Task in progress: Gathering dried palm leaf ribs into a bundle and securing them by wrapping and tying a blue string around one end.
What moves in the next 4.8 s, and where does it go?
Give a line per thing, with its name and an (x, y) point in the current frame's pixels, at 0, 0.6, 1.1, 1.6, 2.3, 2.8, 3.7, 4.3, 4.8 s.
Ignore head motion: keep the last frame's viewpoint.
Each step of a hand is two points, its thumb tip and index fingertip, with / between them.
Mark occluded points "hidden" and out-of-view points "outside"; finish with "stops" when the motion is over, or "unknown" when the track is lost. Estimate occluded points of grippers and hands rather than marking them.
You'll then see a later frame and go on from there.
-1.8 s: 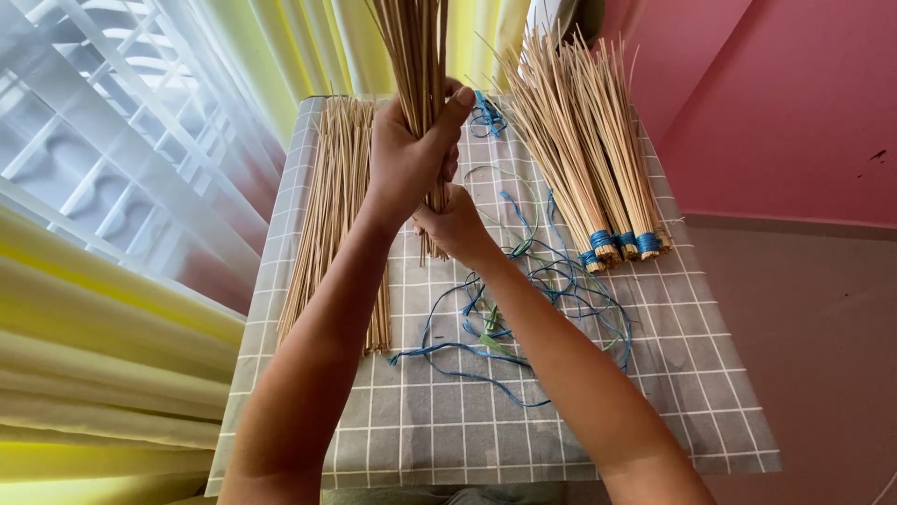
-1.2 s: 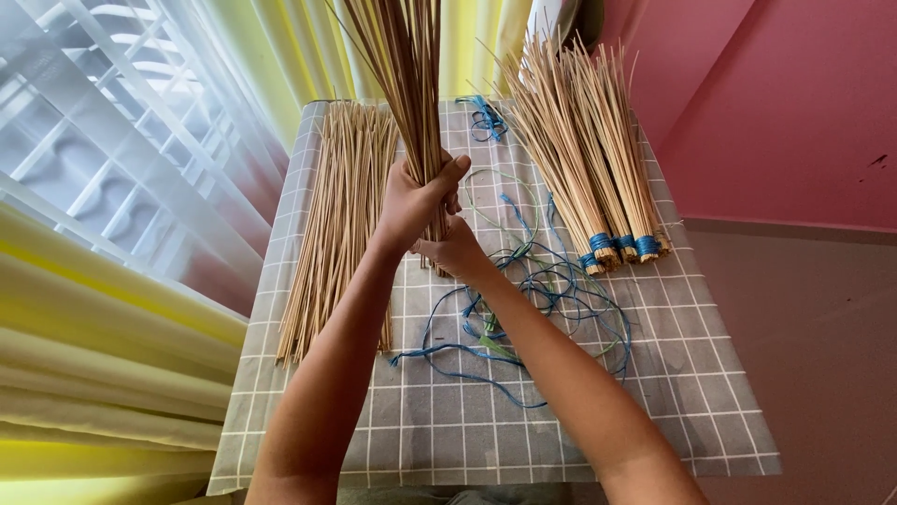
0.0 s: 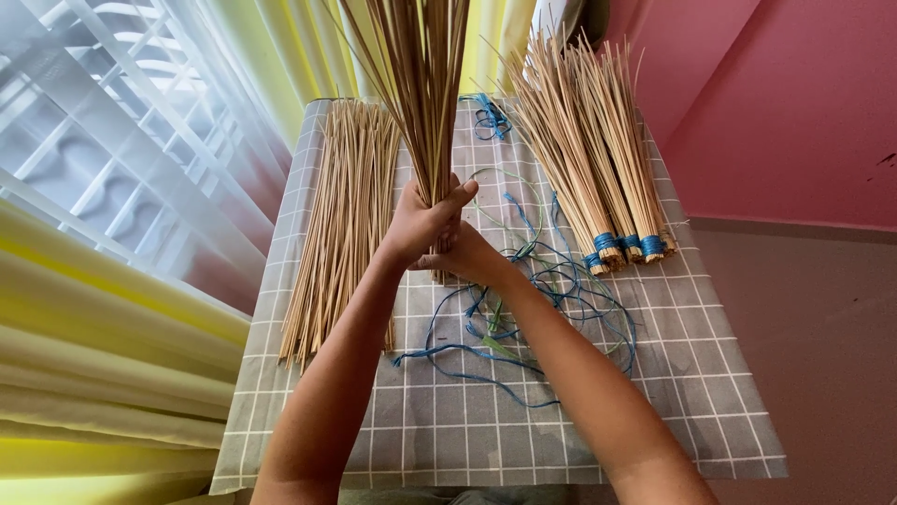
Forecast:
bundle of dried palm leaf ribs: (426, 98) (424, 95) (388, 90) (408, 94) (422, 95) (436, 98) (432, 99) stops
left hand: (473, 182)/(451, 214) (475, 170)/(456, 196) (443, 148)/(443, 192) (458, 162)/(457, 195) (469, 173)/(451, 202) (480, 182)/(453, 212) (477, 185)/(458, 205) (470, 171)/(451, 210) (473, 184)/(449, 224)
right hand: (414, 267)/(421, 240) (417, 251)/(423, 247) (421, 255)/(425, 246) (410, 246)/(431, 263) (414, 256)/(419, 259) (421, 261)/(415, 234) (424, 258)/(416, 233) (427, 263)/(417, 247) (426, 263)/(426, 257)

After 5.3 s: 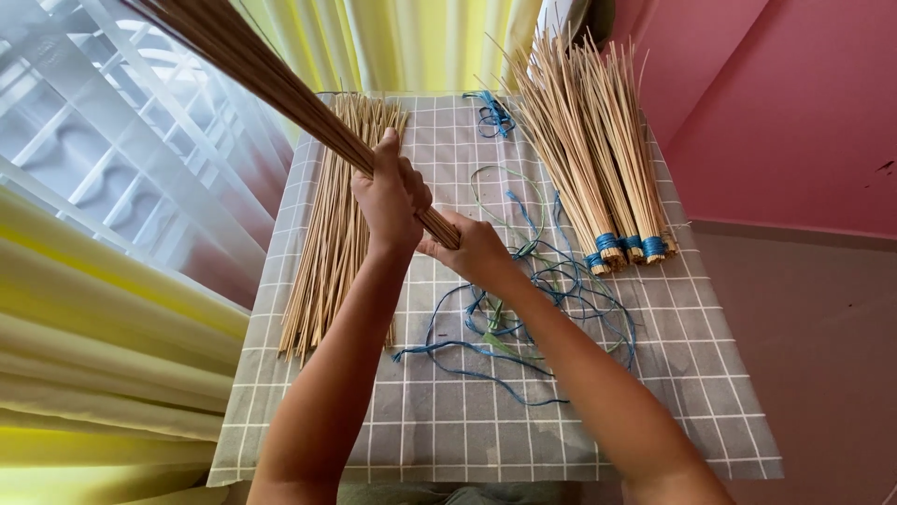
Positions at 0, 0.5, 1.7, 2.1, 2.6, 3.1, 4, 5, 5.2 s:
bundle of dried palm leaf ribs: (292, 98) (280, 128) (245, 296) (280, 308) (273, 313) (256, 320) (265, 319) (273, 348) (274, 345)
left hand: (384, 134)/(394, 180) (382, 149)/(396, 191) (412, 264)/(413, 258) (435, 321)/(439, 312) (425, 302)/(423, 301) (425, 312)/(422, 314) (421, 299)/(415, 307) (451, 312)/(451, 301) (454, 311)/(452, 300)
right hand: (420, 244)/(436, 243) (450, 256)/(460, 269) (484, 301)/(505, 321) (516, 192)/(516, 228) (580, 224)/(569, 239) (509, 136)/(504, 157) (457, 86)/(461, 91) (472, 284)/(472, 319) (478, 281)/(479, 322)

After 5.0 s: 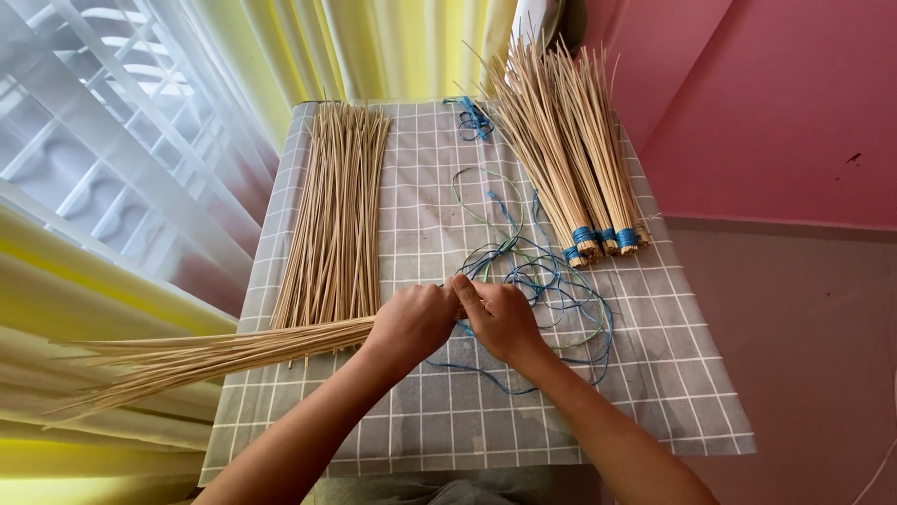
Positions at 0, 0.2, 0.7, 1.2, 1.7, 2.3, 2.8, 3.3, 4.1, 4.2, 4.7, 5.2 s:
bundle of dried palm leaf ribs: (273, 346) (274, 344) (287, 340) (288, 332) (298, 353) (280, 344) (263, 377) (227, 416) stops
left hand: (442, 309)/(442, 299) (445, 308)/(443, 298) (454, 313)/(448, 293) (447, 315)/(443, 300) (463, 320)/(452, 293) (437, 314)/(432, 325) (417, 335)/(414, 345) (391, 380)/(380, 386) (392, 385)/(382, 383) stops
right hand: (460, 279)/(462, 314) (465, 276)/(468, 317) (476, 281)/(469, 311) (481, 282)/(474, 315) (485, 279)/(477, 315) (542, 243)/(490, 252) (506, 265)/(473, 270) (501, 334)/(498, 331) (493, 332)/(498, 329) (515, 343)/(520, 343) (503, 348)/(501, 327) (584, 244)/(584, 238)

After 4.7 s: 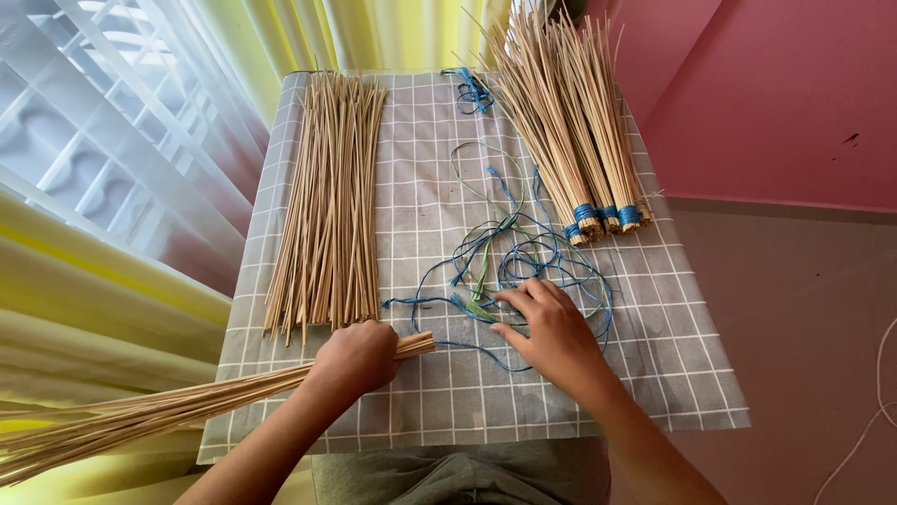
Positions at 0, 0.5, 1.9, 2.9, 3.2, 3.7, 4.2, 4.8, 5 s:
bundle of dried palm leaf ribs: (217, 396) (219, 398) (218, 399) (191, 360) (178, 380) (181, 401) (171, 401) (193, 375) (193, 377)
long blue string: (527, 265) (539, 253) (537, 256) (538, 259) (564, 206) (536, 109) (611, 70) (606, 67) (579, 145)
left hand: (389, 365)/(382, 360) (388, 368)/(382, 361) (390, 360)/(386, 358) (352, 310)/(353, 295) (350, 351)/(345, 357) (345, 409)/(338, 410) (324, 384)/(316, 397) (368, 346)/(363, 347) (370, 350)/(366, 351)
right hand: (502, 326)/(500, 306) (590, 221)/(591, 214) (483, 268)/(480, 260) (570, 250)/(557, 240) (599, 170)/(597, 165) (596, 87)/(583, 32) outside outside (600, 93)/(592, 88)

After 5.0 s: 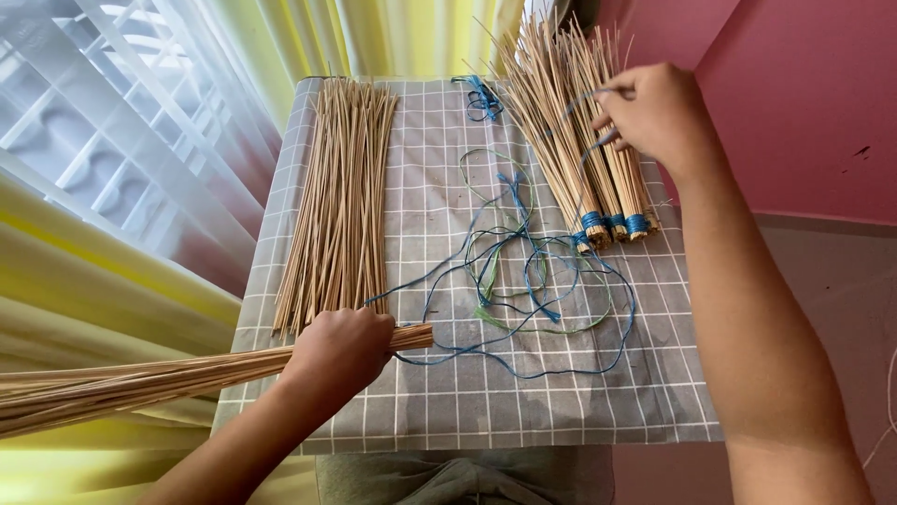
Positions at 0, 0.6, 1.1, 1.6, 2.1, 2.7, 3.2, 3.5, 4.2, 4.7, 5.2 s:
bundle of dried palm leaf ribs: (203, 375) (218, 370) (192, 365) (211, 372) (274, 352) (289, 351) (288, 354) (288, 355) (255, 349) (258, 351) (279, 353)
long blue string: (589, 151) (549, 275) (546, 273) (561, 276) (559, 276) (558, 277) (558, 277) (559, 277) (557, 282) (597, 272) (590, 288)
left hand: (377, 351)/(373, 352) (393, 319)/(395, 315) (344, 299)/(336, 303) (387, 315)/(382, 311) (453, 327)/(454, 287) (465, 334)/(474, 290) (451, 328)/(443, 321) (463, 329)/(465, 274) (437, 309)/(427, 298) (452, 333)/(452, 321) (459, 320)/(466, 312)
right hand: (611, 101)/(602, 95) (460, 328)/(450, 336) (426, 281)/(422, 267) (466, 230)/(458, 224) (462, 305)/(457, 292) (456, 325)/(457, 307) (467, 320)/(454, 301) (465, 313)/(461, 306) (473, 318)/(469, 310) (487, 305)/(483, 305) (487, 306)/(482, 296)

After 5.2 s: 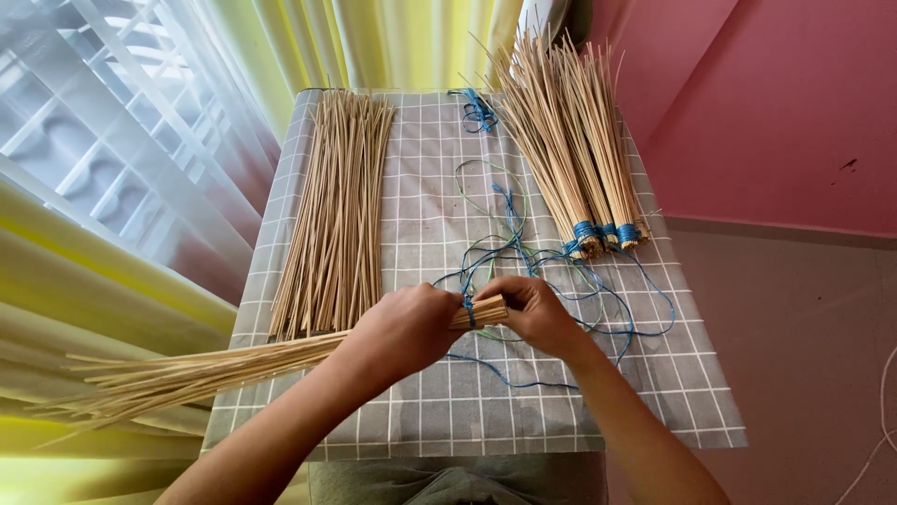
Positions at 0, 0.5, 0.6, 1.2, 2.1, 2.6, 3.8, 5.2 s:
bundle of dried palm leaf ribs: (273, 359) (267, 352) (263, 351) (268, 371) (249, 355) (263, 366) (268, 375) (275, 377)
long blue string: (582, 295) (540, 310) (548, 297) (483, 328) (463, 304) (478, 322) (474, 326) (475, 337)
left hand: (452, 326)/(459, 319) (447, 301)/(437, 305) (440, 302)/(428, 306) (452, 344)/(450, 346) (427, 309)/(428, 313) (449, 333)/(451, 329) (446, 341)/(450, 336) (451, 359)/(445, 356)
right hand: (480, 313)/(475, 302) (482, 336)/(477, 323) (486, 328)/(484, 317) (478, 314)/(476, 310) (483, 314)/(476, 313) (475, 302)/(471, 300) (480, 306)/(473, 307) (484, 321)/(478, 323)

